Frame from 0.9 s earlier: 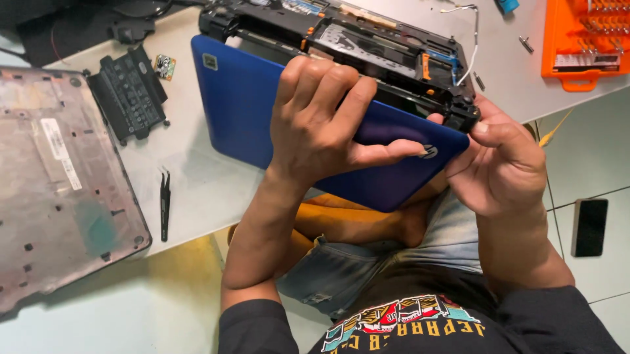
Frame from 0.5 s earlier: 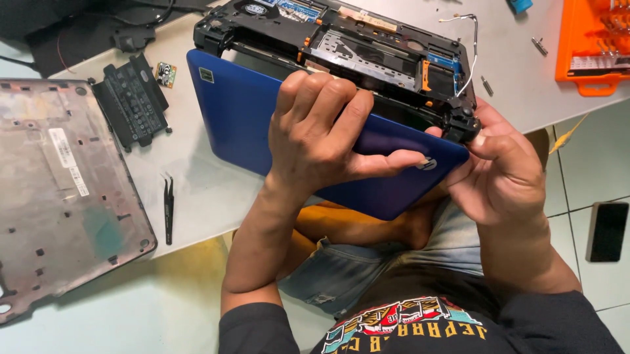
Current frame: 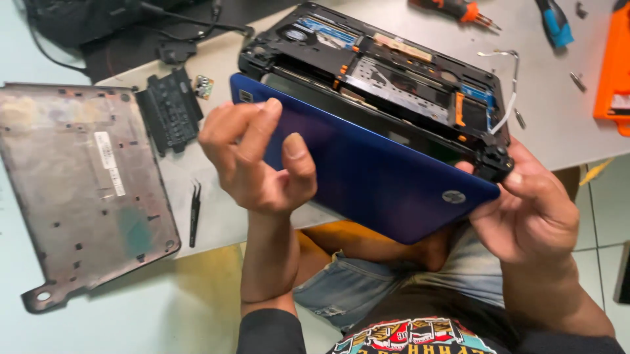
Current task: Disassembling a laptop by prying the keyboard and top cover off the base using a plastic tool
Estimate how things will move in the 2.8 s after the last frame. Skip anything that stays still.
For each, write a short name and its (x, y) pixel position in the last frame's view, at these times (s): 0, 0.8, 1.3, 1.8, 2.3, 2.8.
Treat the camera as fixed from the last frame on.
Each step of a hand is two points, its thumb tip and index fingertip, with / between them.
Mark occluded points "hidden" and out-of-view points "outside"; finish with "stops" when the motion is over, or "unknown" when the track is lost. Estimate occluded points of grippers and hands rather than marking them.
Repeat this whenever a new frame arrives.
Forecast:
blue HP laptop with exposed internals: (372, 126) (382, 113) (384, 109) (388, 101) (388, 92) (384, 89)
left hand: (293, 140)/(280, 110) (341, 167)/(283, 84) (340, 158)/(308, 83) (373, 161)/(334, 85) (369, 164)/(329, 90) (364, 161)/(328, 83)
right hand: (512, 179)/(477, 130) (512, 188)/(485, 140) (514, 191)/(484, 154) (518, 184)/(485, 131) (509, 167)/(473, 123) (507, 170)/(467, 127)

